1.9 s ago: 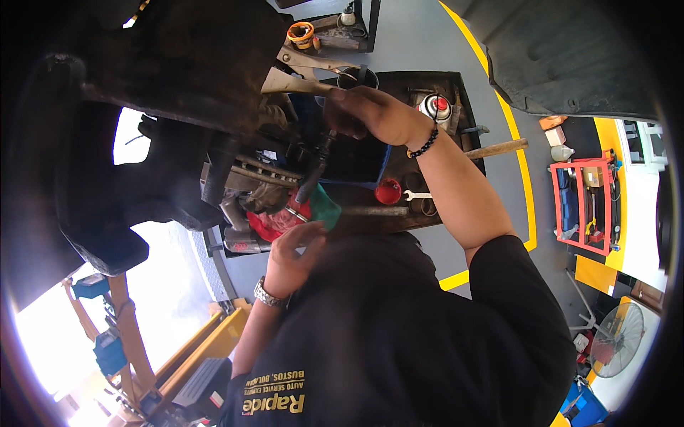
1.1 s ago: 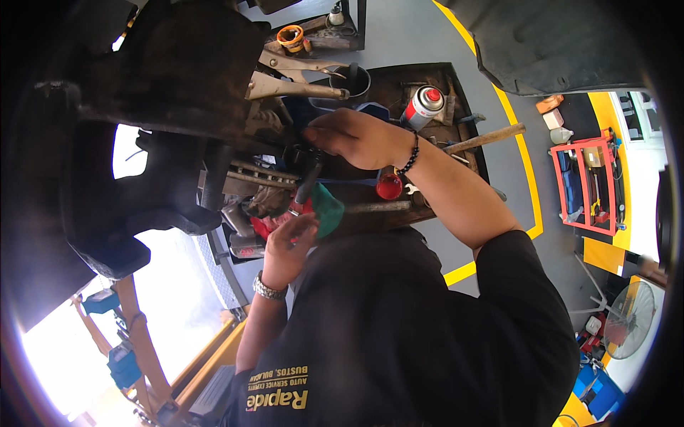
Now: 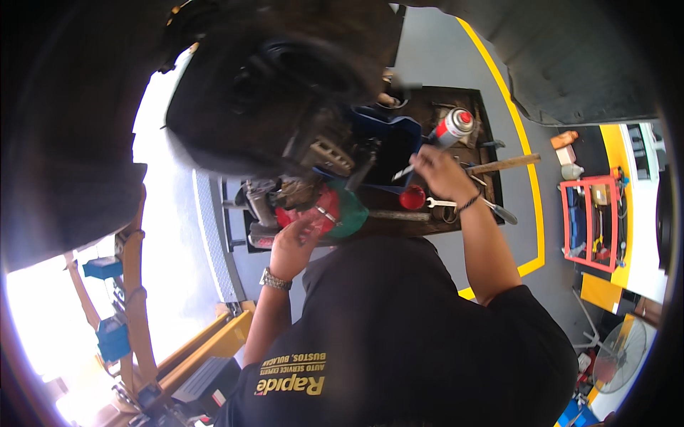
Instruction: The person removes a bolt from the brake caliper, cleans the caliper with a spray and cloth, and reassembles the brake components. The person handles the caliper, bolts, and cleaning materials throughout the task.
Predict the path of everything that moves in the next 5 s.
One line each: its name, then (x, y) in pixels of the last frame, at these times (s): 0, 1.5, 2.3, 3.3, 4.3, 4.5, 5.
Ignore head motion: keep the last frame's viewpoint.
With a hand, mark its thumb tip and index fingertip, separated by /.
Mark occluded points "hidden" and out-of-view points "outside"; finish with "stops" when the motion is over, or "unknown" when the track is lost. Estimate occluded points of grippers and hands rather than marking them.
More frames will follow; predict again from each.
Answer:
metal caliper slide pin with black band: (325, 215) (328, 215) (396, 242) (405, 234) (417, 210) (417, 209) (420, 220)
plain metal caliper slide pin: (404, 172) (337, 228) hidden hidden hidden hidden hidden
left hand: (318, 233)/(312, 224) (324, 226)/(332, 223) (368, 267)/(373, 257) (387, 261)/(389, 256) (407, 242)/(405, 236) (408, 243)/(404, 235) (403, 247)/(400, 230)
right hand: (409, 159)/(416, 160) (330, 232)/(338, 223) (424, 207)/(418, 199) (430, 201)/(421, 199) (416, 208)/(424, 180) (420, 209)/(422, 184) (452, 198)/(434, 189)

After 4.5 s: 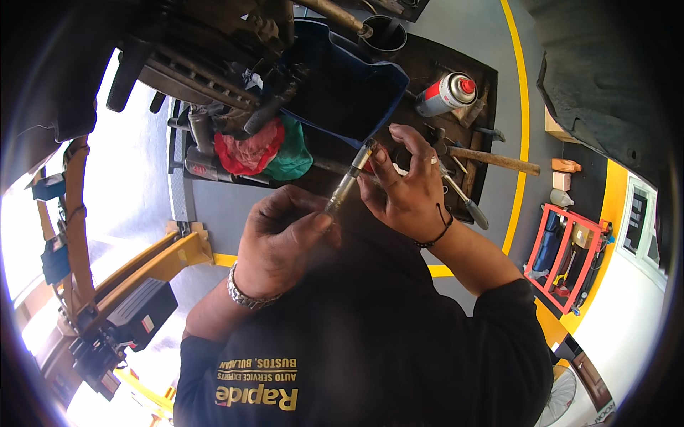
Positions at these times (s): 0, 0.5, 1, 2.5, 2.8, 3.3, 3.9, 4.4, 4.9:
metal caliper slide pin with black band: (351, 176) (350, 192) (351, 200) (364, 199) (361, 209) (352, 206) (335, 173) (330, 187) (359, 200)
left hand: (322, 219)/(323, 206) (319, 220)/(315, 199) (312, 216)/(322, 218) (332, 227)/(322, 205) (308, 220)/(320, 212) (314, 221)/(322, 222) (312, 194)/(306, 180) (302, 209)/(296, 193) (317, 211)/(326, 208)
right hand: (368, 176)/(367, 145) (409, 176)/(379, 157) (397, 195)/(380, 172) (385, 205)/(377, 174) (385, 218)/(378, 193) (383, 207)/(375, 190) (388, 163)/(385, 153) (396, 165)/(389, 154) (392, 211)/(382, 171)

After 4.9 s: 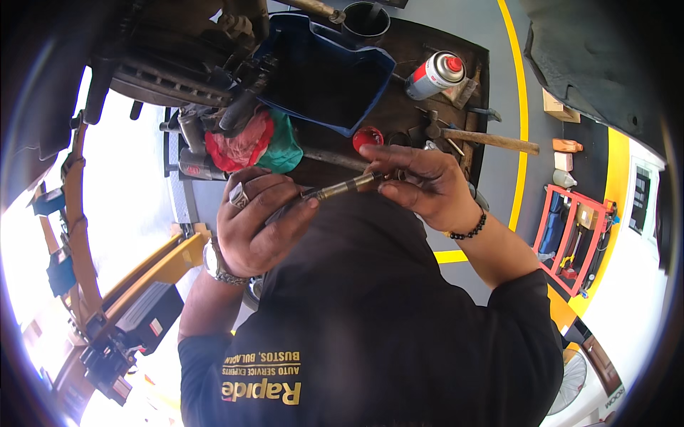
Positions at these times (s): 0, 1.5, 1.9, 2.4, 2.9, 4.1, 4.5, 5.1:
metal caliper slide pin with black band: (344, 187) (303, 129) (310, 126) (334, 55) (327, 63) (308, 48) (309, 43) (313, 53)
plain metal caliper slide pin: hidden (340, 161) (355, 166) hidden hidden hidden hidden hidden
left hand: (303, 202)/(308, 198) (306, 164)/(310, 153) (318, 145)/(334, 143) (339, 77)/(352, 70) (335, 83)/(339, 75) (202, 157)/(271, 65) (204, 156)/(271, 59) (204, 156)/(274, 59)
right hand: (380, 196)/(367, 156) (357, 173)/(375, 104) (342, 158)/(335, 136) (375, 86)/(392, 40) (373, 72)/(382, 10) (360, 43)/outside (359, 38)/outside (363, 45)/outside

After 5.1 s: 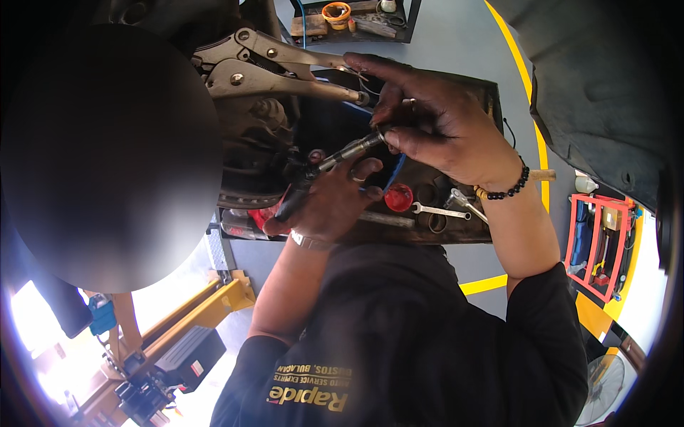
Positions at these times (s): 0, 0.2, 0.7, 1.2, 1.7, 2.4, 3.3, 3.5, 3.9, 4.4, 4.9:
metal caliper slide pin with black band: (351, 151) (348, 148) (340, 138) (329, 131) (321, 141) hidden hidden hidden hidden hidden hidden
dirty brown rag: hidden hidden hidden hidden hidden (273, 177) (271, 172) (266, 176) (285, 212) (269, 191) (344, 186)
left hand: (258, 235)/(312, 148) (259, 237)/(311, 151) (261, 237)/(304, 151) (263, 238)/(305, 147) (262, 226)/(316, 122) (285, 195)/(277, 178) (265, 182)/(259, 169) (253, 187)/(255, 176) (285, 212)/(277, 188) (271, 200)/(275, 184) (308, 240)/(301, 232)
right hand: (392, 136)/(353, 65) (392, 133)/(355, 70) (380, 115)/(349, 60) (347, 105)/(314, 58) (334, 105)/(317, 58) (303, 201)/(307, 90) (299, 190)/(333, 95) (298, 189)/(332, 100) (302, 201)/(298, 183) (284, 205)/(281, 196) (359, 193)/(362, 183)

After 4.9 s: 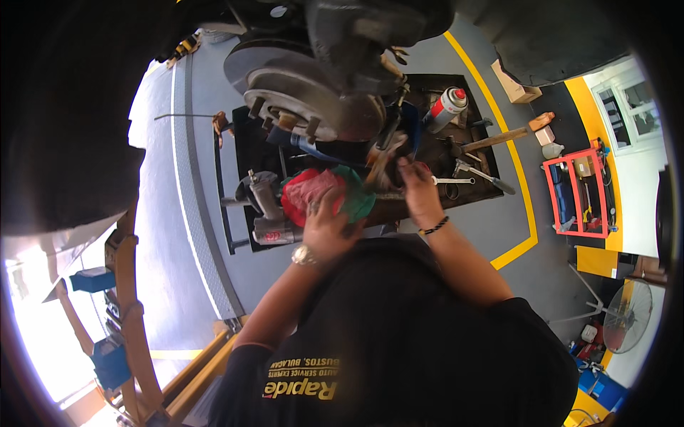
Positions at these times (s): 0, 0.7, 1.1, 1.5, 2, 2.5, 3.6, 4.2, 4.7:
dirty brown rag: (385, 158) (386, 103) (387, 106) (383, 110) (425, 76) (384, 96) (386, 96) (384, 104) (402, 95)
left hand: (356, 219)/(350, 212) (370, 166)/(372, 152) (390, 102)/(399, 89) (388, 99)/(403, 86) (393, 77)/(414, 71) (383, 84)/(405, 76) (386, 82)/(408, 75) (384, 81)/(405, 75) (370, 80)/(390, 70)
right hand: (397, 162)/(393, 159) (367, 159)/(403, 69) (372, 157)/(395, 75) (370, 145)/(387, 86) (421, 81)/(420, 63) (369, 138)/(384, 78) (367, 153)/(387, 85) (365, 154)/(385, 83) (391, 146)/(399, 75)

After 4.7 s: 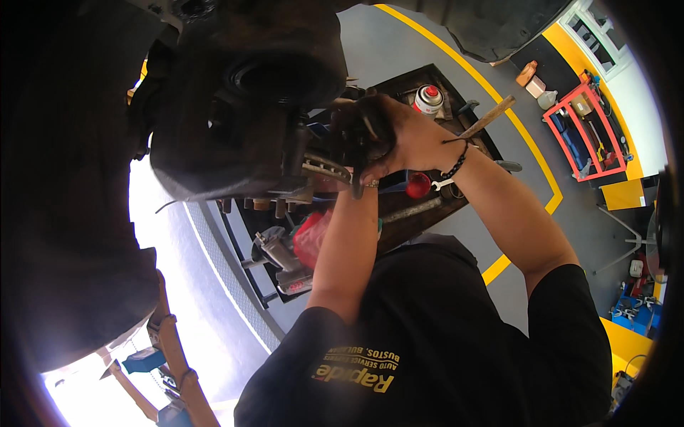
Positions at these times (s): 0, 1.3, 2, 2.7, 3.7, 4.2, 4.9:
dirty brown rag: (366, 126) (360, 139) (358, 149) (385, 160) (356, 146) (360, 142) (394, 165)
left hand: (334, 116)/(349, 97) (347, 116)/(357, 105) (325, 216)/(314, 209) (283, 223)/(220, 213) (281, 231)/(239, 217) (280, 230)/(243, 211) (301, 221)/(240, 199)
right hand: (371, 183)/(356, 104) (359, 192)/(359, 113) (355, 210)/(353, 113) (386, 168)/(380, 133) (352, 214)/(352, 124) (352, 212)/(355, 120) (391, 187)/(391, 155)

